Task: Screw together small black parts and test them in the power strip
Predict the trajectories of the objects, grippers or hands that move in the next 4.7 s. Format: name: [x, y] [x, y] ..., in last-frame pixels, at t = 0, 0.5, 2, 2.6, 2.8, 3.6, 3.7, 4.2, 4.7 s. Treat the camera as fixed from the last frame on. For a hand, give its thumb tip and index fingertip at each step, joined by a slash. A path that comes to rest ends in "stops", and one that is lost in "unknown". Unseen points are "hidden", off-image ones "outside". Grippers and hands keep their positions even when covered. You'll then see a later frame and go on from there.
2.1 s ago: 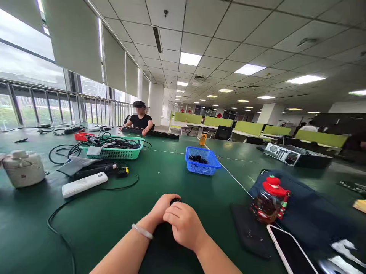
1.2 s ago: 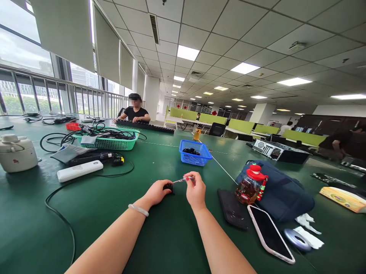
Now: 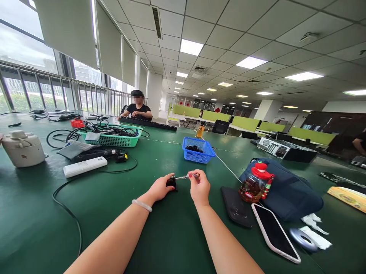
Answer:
red-handled tester screwdriver: [187, 177] [182, 180] [186, 176] [181, 178] [177, 179] [179, 177] [179, 178] [193, 175] [189, 176]
black plug body: [171, 183] [171, 186] [170, 187] [170, 186] [170, 187] [171, 186] [171, 184] [96, 176] [96, 176]
left hand: [173, 188]/[174, 174] [172, 193]/[176, 173] [171, 194]/[175, 176] [171, 193]/[175, 176] [171, 193]/[176, 178] [171, 191]/[177, 178] [171, 188]/[177, 177] [160, 178]/[164, 177] [178, 187]/[177, 178]
right hand: [191, 174]/[191, 174] [183, 178]/[180, 173] [188, 174]/[187, 167] [182, 176]/[180, 172] [177, 178]/[173, 175] [178, 177]/[175, 176] [179, 177]/[176, 176] [196, 171]/[196, 170] [193, 172]/[192, 172]

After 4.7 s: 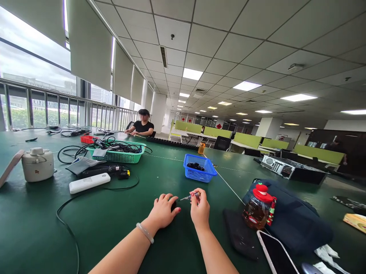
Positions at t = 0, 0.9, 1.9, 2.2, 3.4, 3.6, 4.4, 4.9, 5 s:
red-handled tester screwdriver: [190, 196] [185, 210] stops
small black plug insert: hidden hidden [99, 179] [97, 182] hidden hidden [89, 192] hidden hidden
left hand: [179, 208]/[178, 198] [114, 191]/[120, 187] [103, 181]/[107, 178] [102, 183]/[104, 181] [95, 199]/[92, 191] [87, 204]/[91, 197] [85, 197]/[91, 186] [97, 195]/[111, 183] [97, 194]/[112, 182]
right hand: [194, 192]/[194, 192] [194, 195]/[195, 197] [190, 196]/[192, 197] stops

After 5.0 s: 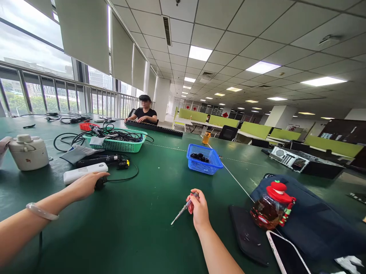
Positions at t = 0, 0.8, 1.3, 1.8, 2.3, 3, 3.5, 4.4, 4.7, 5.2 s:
red-handled tester screwdriver: [185, 209] [184, 208] [184, 208] [184, 209] [183, 209] [184, 205] [196, 199] [183, 209] [186, 206] [171, 223]
black plug body: [100, 183] [100, 184] [98, 184] [97, 184] [98, 182] [128, 185] [177, 206] [171, 204] [170, 202] hidden
left hand: [90, 187]/[108, 174] [95, 187]/[109, 177] [99, 188]/[108, 180] [97, 187]/[106, 176] [97, 186]/[105, 177] [128, 189]/[130, 183] [178, 216]/[181, 207] [177, 209]/[178, 208] [176, 209]/[180, 201] [172, 209]/[179, 204]
right hand: [189, 192]/[191, 192] [189, 193]/[191, 192] [188, 193]/[191, 192] [188, 193]/[190, 192] [189, 192]/[191, 192] [189, 190]/[191, 189] [203, 185]/[205, 187] [180, 209]/[175, 211] [184, 205]/[180, 206] [164, 215]/[163, 220]

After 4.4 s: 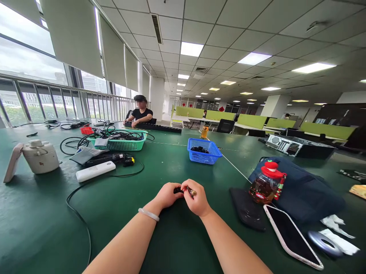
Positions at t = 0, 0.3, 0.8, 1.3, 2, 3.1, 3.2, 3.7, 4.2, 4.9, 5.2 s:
red-handled tester screwdriver: [189, 190] [191, 188] [180, 202] [174, 207] [178, 204] [197, 183] [198, 184] [197, 182] [188, 182] [192, 180] [191, 181]
left hand: [183, 193]/[184, 193] [183, 194]/[185, 187] [179, 194]/[185, 190] [176, 191]/[183, 188] [178, 195]/[184, 188] [179, 195]/[181, 179] [179, 195]/[181, 179] [179, 194]/[183, 186] stops
right hand: [186, 190]/[182, 192] [190, 187]/[186, 188] [173, 196]/[173, 201] [166, 200]/[170, 204] [170, 197]/[172, 202] [202, 170]/[197, 182] [204, 170]/[200, 182] [203, 170]/[199, 180] [184, 181]/[185, 180] [198, 176]/[195, 171] [195, 178]/[190, 171]

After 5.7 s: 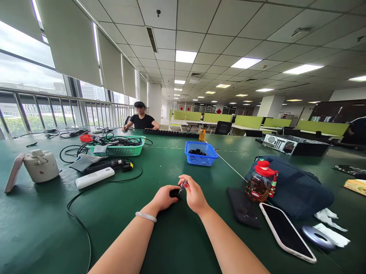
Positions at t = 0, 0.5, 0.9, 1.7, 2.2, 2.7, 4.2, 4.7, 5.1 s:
red-handled tester screwdriver: [183, 185] [186, 181] [183, 184] [188, 180] [183, 181] [198, 190] [192, 196] stops
left hand: [176, 200]/[181, 189] [176, 201]/[181, 189] [176, 199]/[181, 190] [165, 189]/[170, 189] [176, 190]/[174, 182] [175, 190]/[176, 188] [180, 199]/[177, 183] [179, 198]/[177, 186] [178, 197]/[176, 191]
right hand: [185, 184]/[178, 178] [192, 178]/[186, 172] [183, 181]/[182, 179] [192, 178]/[190, 177] [189, 178]/[187, 178] [203, 175]/[205, 179] [192, 180]/[193, 182] stops

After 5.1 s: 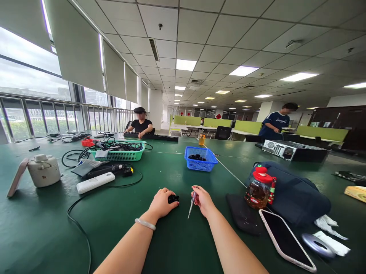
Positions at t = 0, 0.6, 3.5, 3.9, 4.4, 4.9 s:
black plug body: [173, 199] [173, 197] [113, 187] stops
left hand: [178, 202]/[176, 197] [176, 199]/[173, 194] [108, 186]/[114, 178] [109, 186]/[117, 178] [111, 184]/[118, 177] [112, 183]/[119, 177]

